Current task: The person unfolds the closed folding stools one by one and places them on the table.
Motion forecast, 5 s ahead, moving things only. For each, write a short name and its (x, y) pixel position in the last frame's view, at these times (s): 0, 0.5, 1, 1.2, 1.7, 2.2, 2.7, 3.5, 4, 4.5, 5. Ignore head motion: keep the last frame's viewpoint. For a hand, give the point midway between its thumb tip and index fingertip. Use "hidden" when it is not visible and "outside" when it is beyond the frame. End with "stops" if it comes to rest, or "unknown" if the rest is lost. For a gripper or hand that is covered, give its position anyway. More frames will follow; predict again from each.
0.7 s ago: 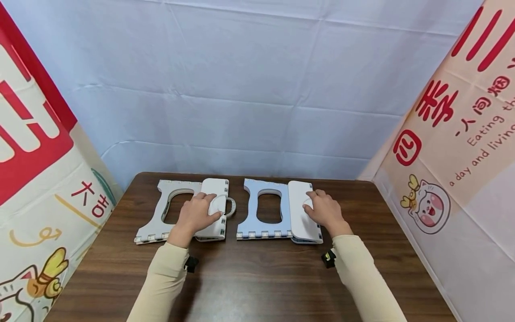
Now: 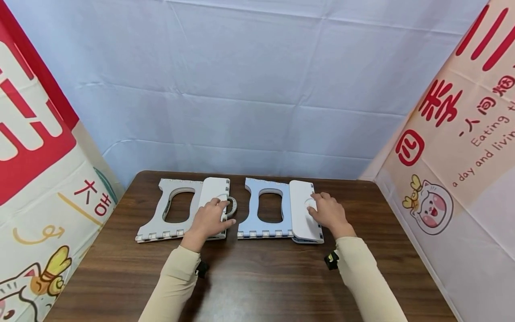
left hand: (238, 211) (244, 214) (254, 220) (256, 222) (258, 223) (256, 224) (257, 227) (257, 227) (258, 227) (261, 229) (263, 232)
right hand: (316, 201) (318, 203) (322, 206) (324, 206) (326, 209) (328, 209) (330, 212) (329, 213) (332, 211) (337, 204) (340, 196)

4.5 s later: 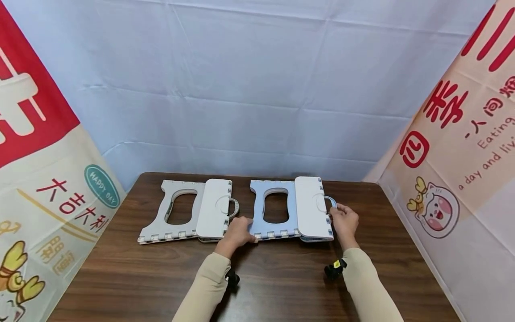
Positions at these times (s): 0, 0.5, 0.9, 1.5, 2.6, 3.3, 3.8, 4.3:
blue and white folding stool: (294, 209) (296, 206) (298, 206) (298, 204) (302, 202) (305, 201) stops
left hand: (263, 231) (265, 234) (267, 232) (266, 235) (271, 234) (276, 236) stops
right hand: (340, 206) (343, 198) (346, 196) (345, 192) (348, 187) (349, 184) (349, 180) (349, 177)

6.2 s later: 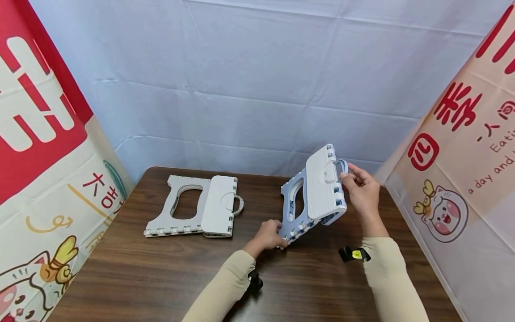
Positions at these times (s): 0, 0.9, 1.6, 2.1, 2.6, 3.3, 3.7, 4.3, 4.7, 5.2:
blue and white folding stool: (311, 195) (309, 193) (305, 192) stops
left hand: (291, 236) (294, 230) (297, 230) (297, 230) (297, 233) (298, 228) (298, 225) (301, 219) stops
right hand: (351, 169) (343, 167) (332, 167) (325, 166) stops

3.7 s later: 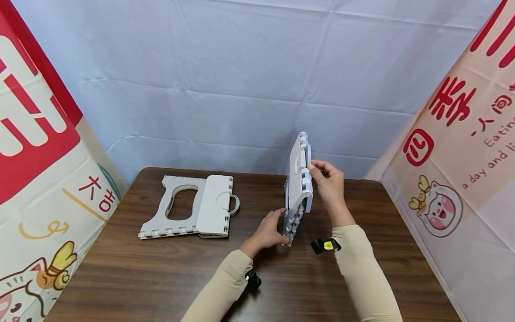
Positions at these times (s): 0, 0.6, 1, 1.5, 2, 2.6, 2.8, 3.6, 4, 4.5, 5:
right hand: (315, 164) (315, 165) (314, 165) (317, 164) (320, 172) (320, 189) (320, 192) (316, 205) (310, 211) (305, 215) (303, 216)

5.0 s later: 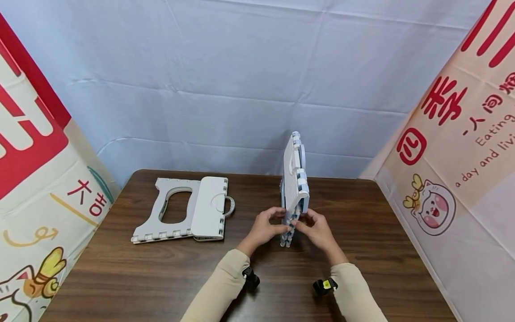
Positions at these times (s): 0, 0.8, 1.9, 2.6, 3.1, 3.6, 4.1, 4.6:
right hand: (299, 217) (300, 220) (305, 219) (308, 220) (311, 220) (315, 221) (319, 221) (322, 220)

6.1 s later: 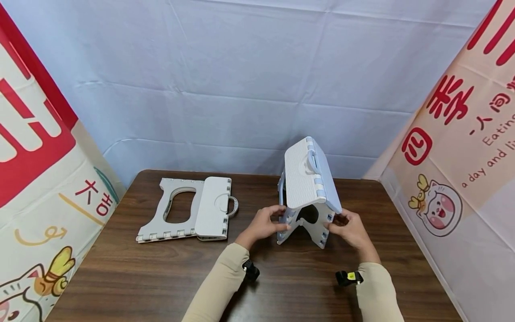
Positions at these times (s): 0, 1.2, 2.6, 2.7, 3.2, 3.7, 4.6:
left hand: (295, 218) (292, 215) (292, 216) (293, 216) (289, 211) (285, 205) (303, 202)
right hand: (332, 219) (336, 218) (336, 218) (337, 217) (349, 213) (352, 210) (344, 194)

